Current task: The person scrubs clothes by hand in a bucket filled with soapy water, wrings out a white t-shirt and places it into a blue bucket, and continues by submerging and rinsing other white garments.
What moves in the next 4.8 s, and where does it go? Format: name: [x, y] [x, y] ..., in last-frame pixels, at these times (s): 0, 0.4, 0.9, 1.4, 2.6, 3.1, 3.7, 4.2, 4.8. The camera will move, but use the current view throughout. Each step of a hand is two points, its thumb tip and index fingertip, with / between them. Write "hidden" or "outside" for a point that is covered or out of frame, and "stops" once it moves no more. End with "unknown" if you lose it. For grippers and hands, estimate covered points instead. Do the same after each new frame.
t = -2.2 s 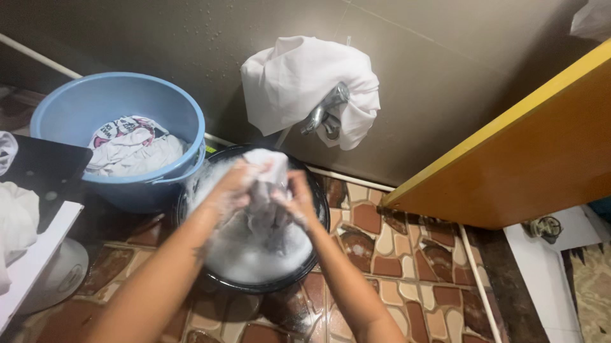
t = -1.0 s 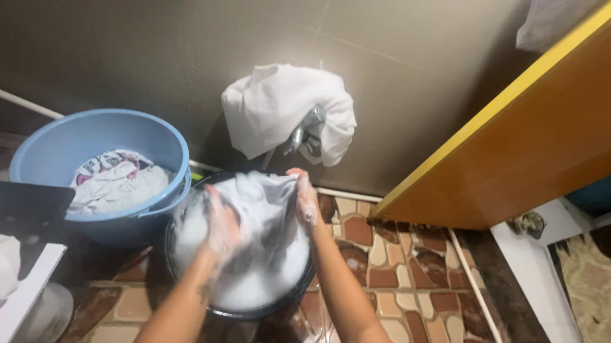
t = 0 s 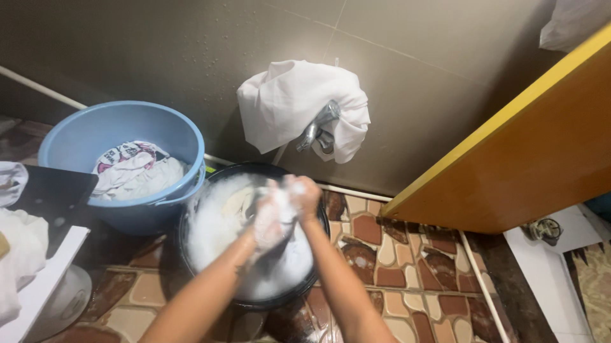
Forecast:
white t-shirt with dark lettering: [282, 229] [283, 224] [282, 214] [267, 209] [257, 217] [286, 212] [293, 191] [298, 184] [300, 193]
left hand: [271, 180]/[288, 196] [275, 183]/[287, 192] [289, 211]/[290, 201] [262, 181]/[272, 179] [231, 187]/[229, 184] [297, 212]/[285, 184] [274, 160]/[274, 161] [268, 142]/[271, 143] [296, 153]/[302, 161]
right hand: [290, 178]/[292, 185] [287, 175]/[294, 187] [296, 171]/[286, 171] [280, 215]/[285, 193] [299, 207]/[297, 209] [301, 184]/[298, 182] [314, 177]/[315, 171] [334, 160]/[323, 153] [303, 133]/[306, 140]

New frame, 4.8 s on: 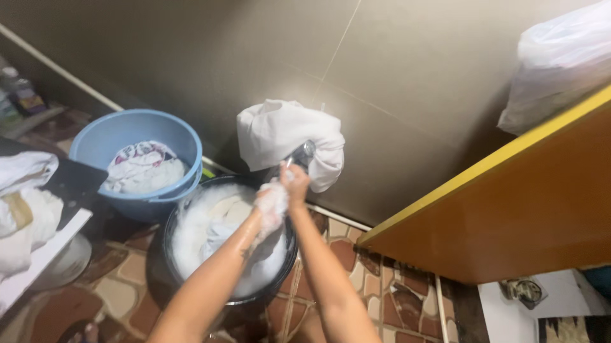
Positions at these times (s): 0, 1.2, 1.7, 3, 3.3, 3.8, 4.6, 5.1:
white t-shirt with dark lettering: [270, 217] [258, 236] [261, 212] [256, 206] [256, 192] [260, 224] [247, 217] [262, 194]
left hand: [277, 181]/[280, 189] [271, 181]/[272, 187] [268, 180]/[270, 176] [263, 167]/[273, 178] [226, 138]/[251, 146] [266, 167]/[281, 169] [269, 161]/[270, 155] [235, 150]/[239, 147]
right hand: [279, 167]/[281, 173] [269, 171]/[267, 173] [295, 159]/[295, 173] [309, 167]/[297, 162] [294, 190]/[293, 185] [278, 164]/[279, 170] [255, 196]/[257, 191] [301, 183]/[302, 181]

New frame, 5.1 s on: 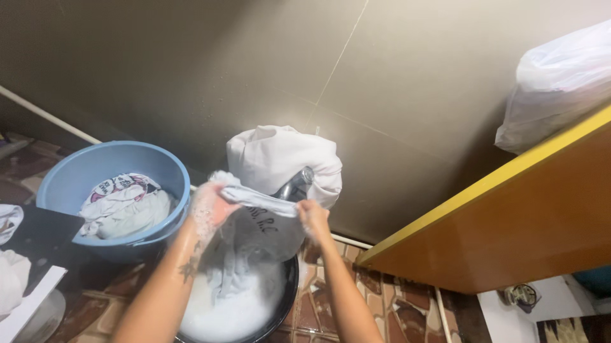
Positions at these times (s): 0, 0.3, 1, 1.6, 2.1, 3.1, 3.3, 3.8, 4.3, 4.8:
white t-shirt with dark lettering: [258, 221] [275, 239] [259, 249] [264, 235] [265, 236] [248, 209] [253, 225] [254, 247] [246, 237] [243, 222]
left hand: [227, 178]/[231, 174] [264, 194]/[271, 195] [265, 196]/[279, 201] [258, 217]/[251, 197] [274, 226]/[273, 206] [213, 151]/[215, 159] [253, 183]/[254, 173] [262, 195]/[274, 200] [228, 238]/[244, 219] [222, 176]/[231, 182]
right hand: [297, 204]/[298, 202] [254, 211]/[254, 214] [273, 196]/[270, 204] [293, 205]/[289, 197] [292, 172]/[288, 175] [321, 196]/[315, 184] [254, 212]/[254, 203] [268, 204]/[272, 202] [286, 201]/[286, 209] [287, 215]/[282, 205]

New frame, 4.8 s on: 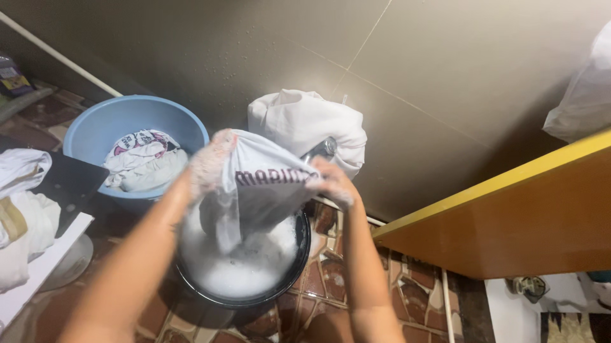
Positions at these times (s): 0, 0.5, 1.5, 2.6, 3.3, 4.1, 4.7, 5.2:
white t-shirt with dark lettering: [260, 189] [264, 213] [264, 195] [255, 181] [259, 213] [256, 219] [254, 230] [281, 184]
left hand: [241, 140]/[249, 147] [281, 157]/[294, 168] [236, 163]/[247, 157] [201, 134]/[230, 142] [266, 186]/[273, 189] [269, 175]/[276, 169] [262, 180]/[258, 184] [296, 134]/[304, 141]
right hand: [305, 185]/[301, 175] [274, 186]/[277, 184] [326, 169]/[321, 173] [327, 182]/[319, 166] [282, 162]/[287, 172] [266, 180]/[267, 185] [239, 209]/[246, 191] [263, 195]/[267, 188]

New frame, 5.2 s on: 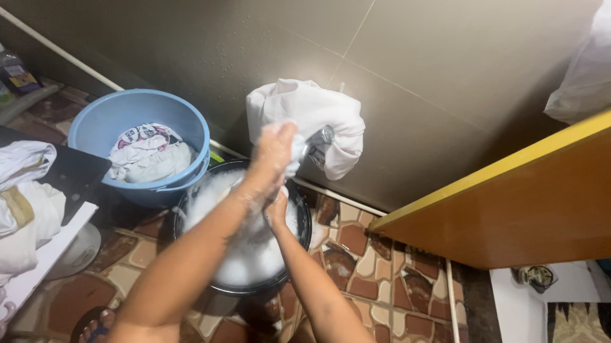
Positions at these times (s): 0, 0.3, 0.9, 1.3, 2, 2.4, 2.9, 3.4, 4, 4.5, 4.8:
white t-shirt with dark lettering: [282, 176] [262, 180] [269, 184] [282, 181] [268, 205] [269, 198] [261, 203] [262, 198] [258, 182] [259, 191] [259, 185]
left hand: [292, 126]/[301, 132] [248, 121]/[251, 123] [265, 200]/[260, 158] [238, 191]/[248, 178] [270, 198]/[255, 169] [259, 192]/[243, 185] [258, 188]/[260, 188] [253, 185]/[261, 186] [244, 168]/[244, 167] stops
right hand: [266, 188]/[270, 181] [282, 196]/[284, 181] [283, 175]/[275, 168] [306, 175]/[296, 166] [258, 211]/[271, 168] [269, 190]/[277, 179] [262, 202]/[263, 198] [280, 186]/[277, 183] [267, 198]/[270, 179] [265, 213]/[255, 196] [290, 197]/[276, 171]

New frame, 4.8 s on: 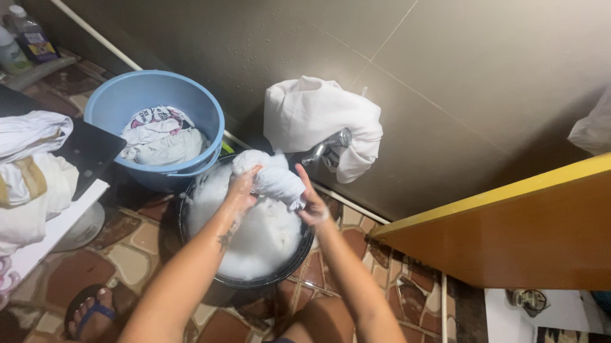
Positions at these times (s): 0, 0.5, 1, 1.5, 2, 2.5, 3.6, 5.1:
white t-shirt with dark lettering: [273, 179] [285, 183] [295, 198] [274, 210] [216, 167] outside outside hidden
left hand: [262, 165]/[261, 159] [291, 188]/[278, 164] [309, 228]/[313, 221] [286, 239]/[286, 235] [196, 141]/[199, 138] outside [267, 199]/[270, 194] [187, 188]/[186, 162]
right hand: [306, 194]/[292, 167] [302, 170]/[292, 165] [290, 188]/[287, 178] [274, 195]/[268, 186] [307, 198]/[304, 202] [299, 206]/[298, 205] [267, 214]/[270, 201] [308, 170]/[321, 154]

